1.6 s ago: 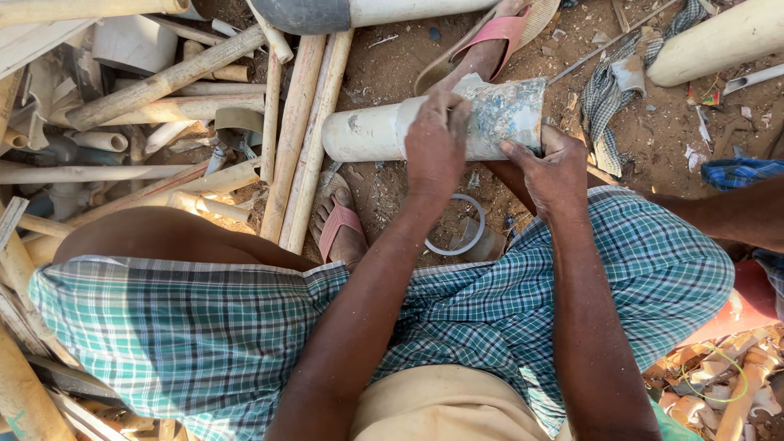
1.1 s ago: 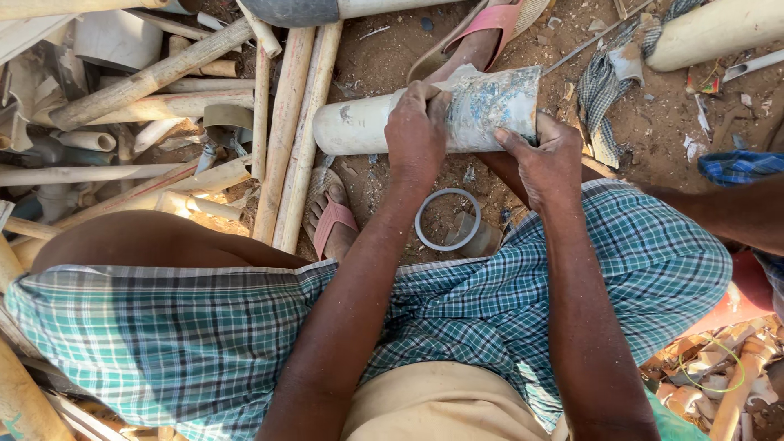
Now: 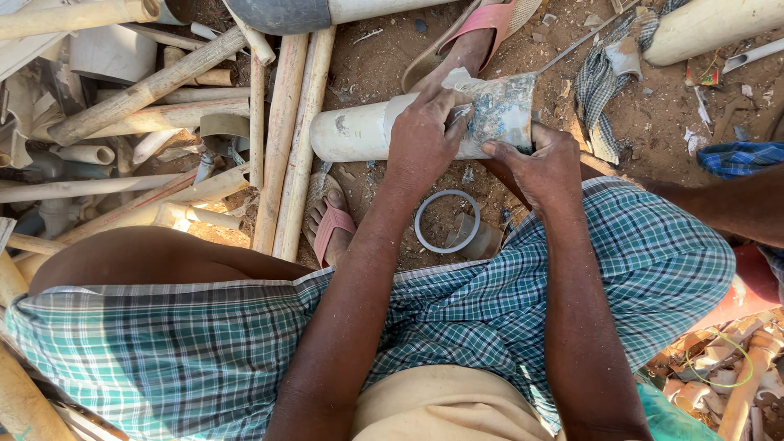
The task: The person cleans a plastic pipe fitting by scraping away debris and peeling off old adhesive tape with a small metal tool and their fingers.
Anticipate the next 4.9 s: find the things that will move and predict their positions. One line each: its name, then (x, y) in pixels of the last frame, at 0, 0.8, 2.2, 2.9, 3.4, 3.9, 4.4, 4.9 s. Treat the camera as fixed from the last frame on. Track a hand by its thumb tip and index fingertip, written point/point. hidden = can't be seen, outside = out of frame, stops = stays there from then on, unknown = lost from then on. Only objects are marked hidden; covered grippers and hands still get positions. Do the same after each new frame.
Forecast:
white plastic pipe fitting with old tape: (424, 124) (428, 121) (424, 122) (426, 121) (424, 120) (427, 123) (483, 134) (504, 153)
small knife with wooden handle: (458, 114) (454, 114) (454, 118) (433, 117) (418, 106) (423, 94) (400, 84) (334, 76)
left hand: (471, 113)/(466, 101) (474, 113)/(469, 95) (464, 128)/(457, 114) (450, 126)/(431, 120) (431, 106)/(413, 104) (444, 94)/(431, 87) (418, 72)/(407, 61) (373, 61)/(367, 66)
right hand: (488, 152)/(500, 141) (512, 131)/(513, 118) (511, 126)/(512, 116) (513, 117)/(516, 107) (512, 118)/(514, 107) (504, 129)/(507, 114) (537, 135)/(554, 117) (538, 152)/(547, 135)

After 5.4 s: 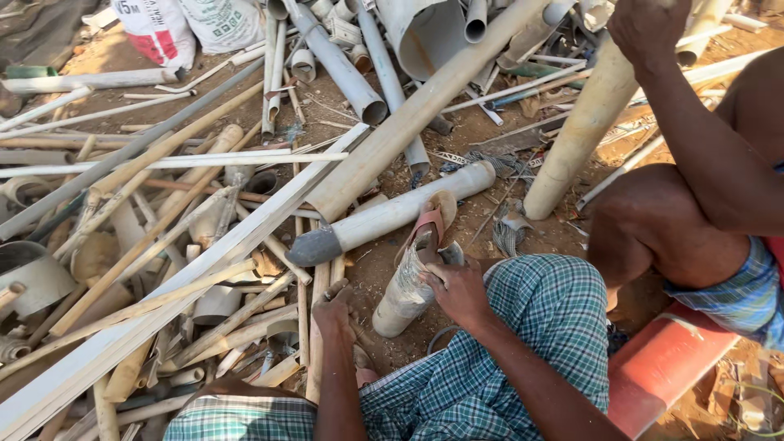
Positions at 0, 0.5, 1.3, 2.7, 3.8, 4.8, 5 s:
white plastic pipe fitting with old tape: (410, 287) (416, 291) (418, 277) (394, 268) (396, 262) (376, 257) (378, 258)
small knife with wooden handle: (331, 293) (351, 300) (418, 401) (372, 259) (389, 253) hidden hidden
left hand: (351, 286)/(347, 281) (362, 287)/(363, 293) (420, 379)/(430, 373) (388, 259)/(387, 262) (403, 267)/(381, 246) (387, 266)/(377, 248) (388, 272)/(377, 251)
right hand: (423, 277)/(425, 271) (416, 285)/(423, 279) (438, 280)/(446, 267) (407, 269)/(412, 256) (408, 266)/(404, 259) (407, 274)/(410, 264) (406, 275)/(412, 265)

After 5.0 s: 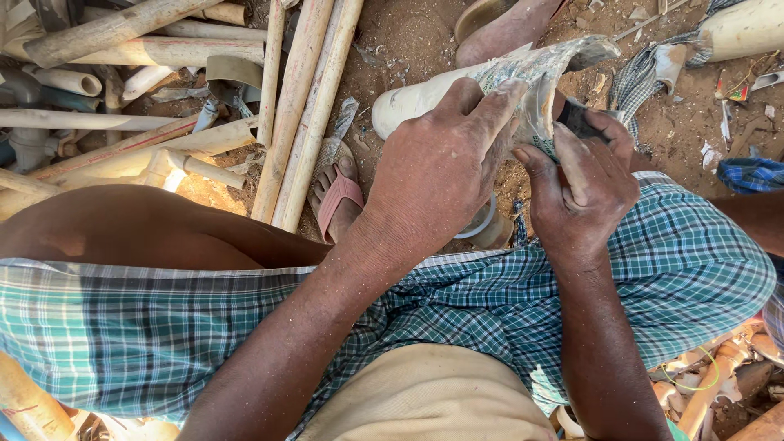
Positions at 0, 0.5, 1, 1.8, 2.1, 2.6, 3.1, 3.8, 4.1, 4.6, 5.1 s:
white plastic pipe fitting with old tape: (490, 88) (483, 124) (493, 140) (495, 137) (494, 140) (499, 139) (484, 151) (481, 148) (481, 147) (480, 127) (475, 117)
small knife with wooden handle: hidden (499, 100) (517, 111) (515, 101) (515, 97) (516, 88) (496, 83) (495, 84) (501, 84) (500, 49) hidden
left hand: (509, 140)/(511, 79) (529, 135)/(518, 67) (540, 204)/(548, 75) (524, 213)/(518, 67) (535, 194)/(527, 65) (543, 188)/(508, 63) (520, 149)/(488, 59) (512, 134)/(505, 106) (507, 134)/(503, 113) (512, 74)/(487, 43) (523, 98)/(518, 70)
right hand: (516, 146)/(543, 134) (528, 184)/(543, 162) (542, 217)/(552, 190) (531, 220)/(552, 177) (533, 200)/(549, 180) (533, 200)/(550, 175) (535, 193)/(562, 187) (550, 199)/(561, 177) (561, 197)/(574, 183) (542, 164)/(567, 167) (517, 148)/(535, 141)

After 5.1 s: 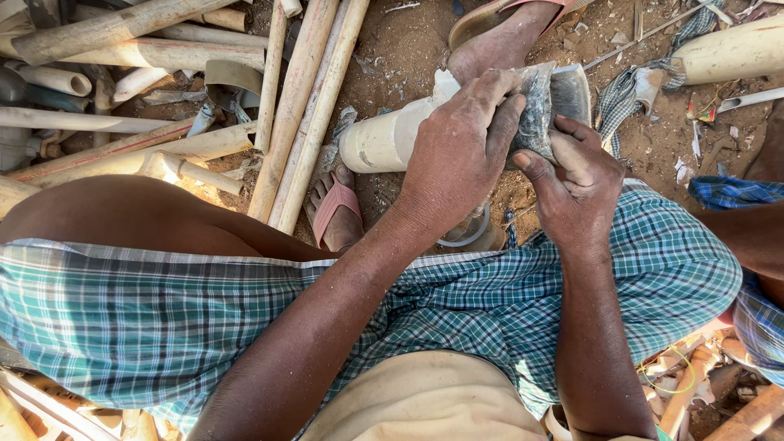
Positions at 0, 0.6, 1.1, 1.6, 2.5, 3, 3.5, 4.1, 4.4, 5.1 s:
left hand: (519, 104)/(515, 78) (534, 141)/(524, 101) (526, 137)/(525, 103) (524, 112)/(512, 90) (474, 88)/(460, 71) (476, 108)/(469, 98) (493, 118)/(481, 93) (492, 130)/(487, 105) (495, 122)/(487, 116) (493, 126)/(487, 113)
right hand: (511, 153)/(527, 147) (514, 160)/(534, 146) (512, 163)/(534, 165) (511, 158)/(537, 160) (543, 126)/(547, 144) (558, 120)/(556, 147) (560, 115)/(558, 153) (559, 110)/(562, 155) (556, 109)/(560, 156) (568, 108)/(560, 146)

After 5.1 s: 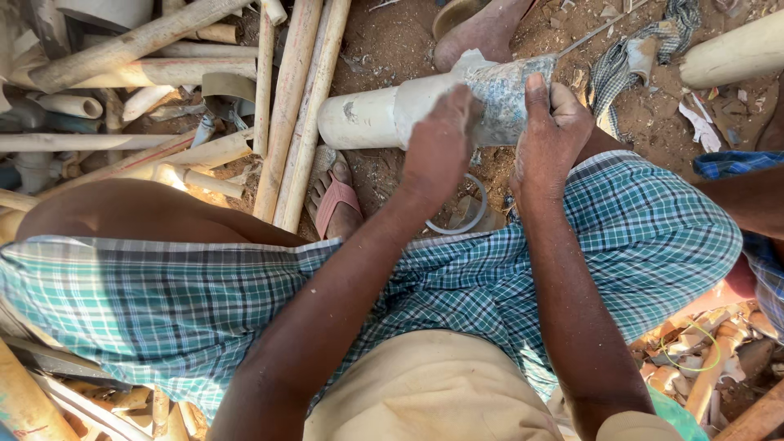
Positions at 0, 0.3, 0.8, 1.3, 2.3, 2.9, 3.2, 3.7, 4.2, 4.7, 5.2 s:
white plastic pipe fitting with old tape: (439, 108) (438, 109) (443, 112) (435, 112) (420, 134) (416, 137) (416, 141) (426, 118) (425, 110) (419, 111) (420, 115)
small knife with wooden handle: hidden hidden (444, 209) (438, 118) hidden hidden hidden hidden hidden hidden hidden
left hand: (466, 101)/(460, 89) (474, 115)/(470, 102) (459, 158)/(465, 166) (444, 114)/(431, 90) (448, 135)/(440, 126) (460, 139)/(448, 120) (457, 139)/(449, 130) (450, 127)/(441, 107) (467, 112)/(456, 90) (468, 126)/(469, 98) (464, 122)/(464, 93)
right hand: (532, 74)/(529, 112) (536, 76)/(533, 116) (542, 80)/(529, 113) (531, 85)/(526, 123) (506, 107)/(502, 134) (500, 109)/(493, 138) (500, 111)/(499, 135) (511, 100)/(503, 128) (518, 84)/(502, 108) (519, 80)/(506, 117) (516, 85)/(504, 117)

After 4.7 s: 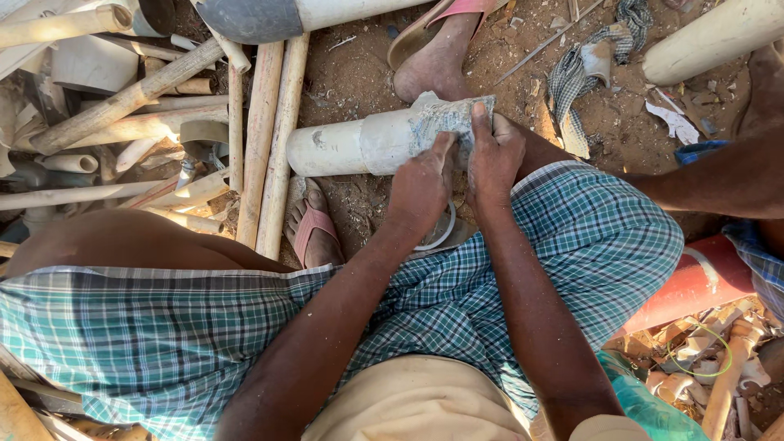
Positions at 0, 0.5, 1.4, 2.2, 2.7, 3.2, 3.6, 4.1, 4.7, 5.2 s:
left hand: (440, 148)/(438, 123) (436, 145)/(434, 118) (443, 111)/(435, 92) (436, 113)/(441, 89) (444, 125)/(444, 106) (445, 115)/(441, 103) (451, 133)/(449, 117) (447, 117)/(441, 99) (436, 102)/(431, 105) (465, 132)/(457, 112)
right hand: (480, 101)/(474, 136) (478, 106)/(472, 136) (482, 90)/(483, 119) (485, 81)/(489, 119) (484, 80)/(487, 118) (479, 81)/(490, 121) (479, 80)/(489, 121) (479, 83)/(487, 123) (484, 86)/(485, 119) (485, 85)/(489, 120)

